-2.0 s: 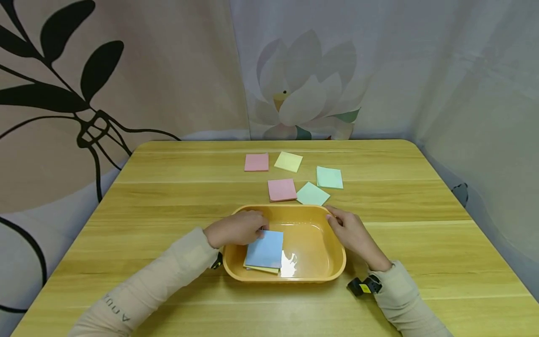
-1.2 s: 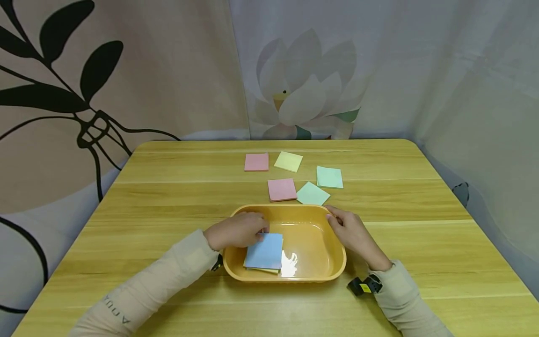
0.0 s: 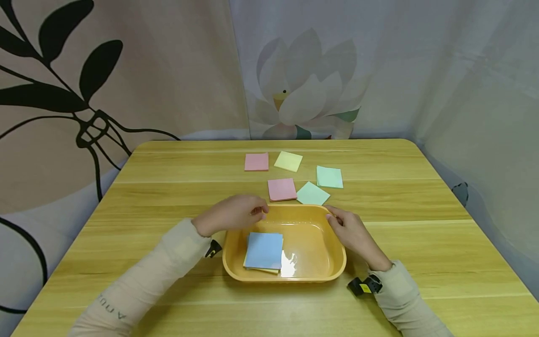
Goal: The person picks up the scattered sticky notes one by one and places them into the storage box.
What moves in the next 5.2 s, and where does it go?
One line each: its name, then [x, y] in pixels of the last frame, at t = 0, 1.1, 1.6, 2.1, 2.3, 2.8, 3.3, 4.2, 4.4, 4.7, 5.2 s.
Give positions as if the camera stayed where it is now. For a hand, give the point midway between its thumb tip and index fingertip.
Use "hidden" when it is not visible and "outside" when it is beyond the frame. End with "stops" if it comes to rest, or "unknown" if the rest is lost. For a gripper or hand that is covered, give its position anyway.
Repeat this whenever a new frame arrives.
left hand: [261, 215] [242, 184] [245, 181] [254, 180] [258, 181] [262, 182] stops

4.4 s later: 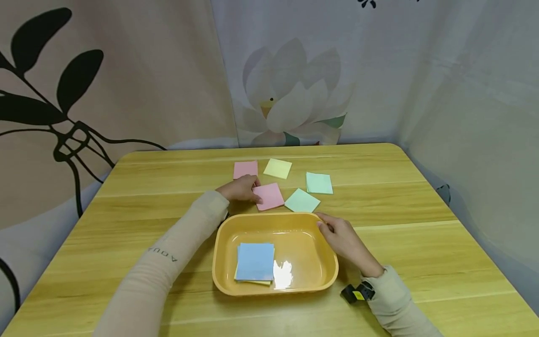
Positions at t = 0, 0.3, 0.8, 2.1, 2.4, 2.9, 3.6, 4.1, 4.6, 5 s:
pink sticky note pad: [269, 197] [267, 196] [266, 195] [262, 191] [261, 187] [257, 184] [262, 199] [262, 224] [261, 247] [259, 252]
left hand: [256, 194] [254, 195] [254, 193] [248, 180] [246, 176] [242, 173] [247, 187] [249, 209] [250, 230] [247, 237]

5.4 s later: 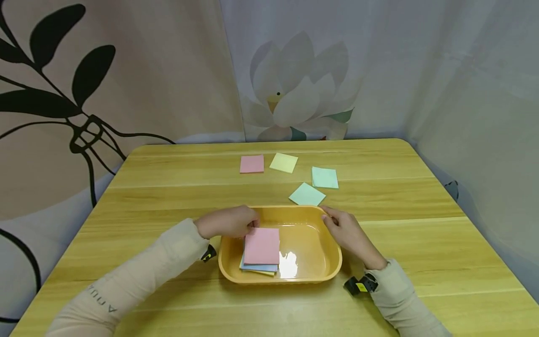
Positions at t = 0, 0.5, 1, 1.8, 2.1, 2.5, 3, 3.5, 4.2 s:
left hand: [249, 232] [249, 232] [249, 233] [250, 234] [255, 227] [259, 211] [267, 190] [280, 180] [292, 178]

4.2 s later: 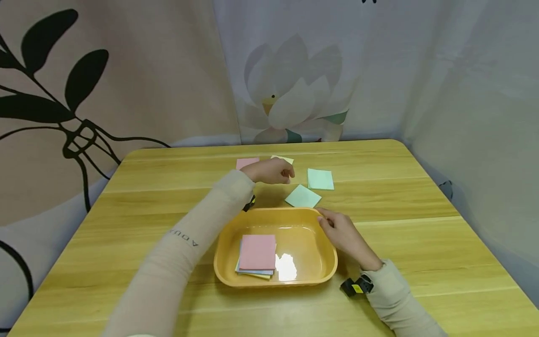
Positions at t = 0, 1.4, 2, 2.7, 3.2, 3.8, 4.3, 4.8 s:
light green sticky note pad: [303, 198] [303, 198] [304, 197] [302, 197] [301, 193] [300, 184] stops
left hand: [287, 180] [296, 187] [299, 193] [295, 192] [296, 188] [299, 173] [294, 166] [294, 168]

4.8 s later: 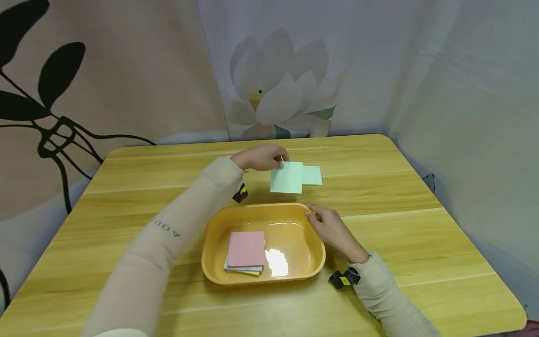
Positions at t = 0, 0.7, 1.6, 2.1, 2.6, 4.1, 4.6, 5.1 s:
light green sticky note pad: [286, 178] [287, 200] [288, 242] [288, 249] stops
left hand: [282, 165] [280, 187] [282, 228] [281, 236] [280, 236] [280, 234] [286, 229] [293, 193]

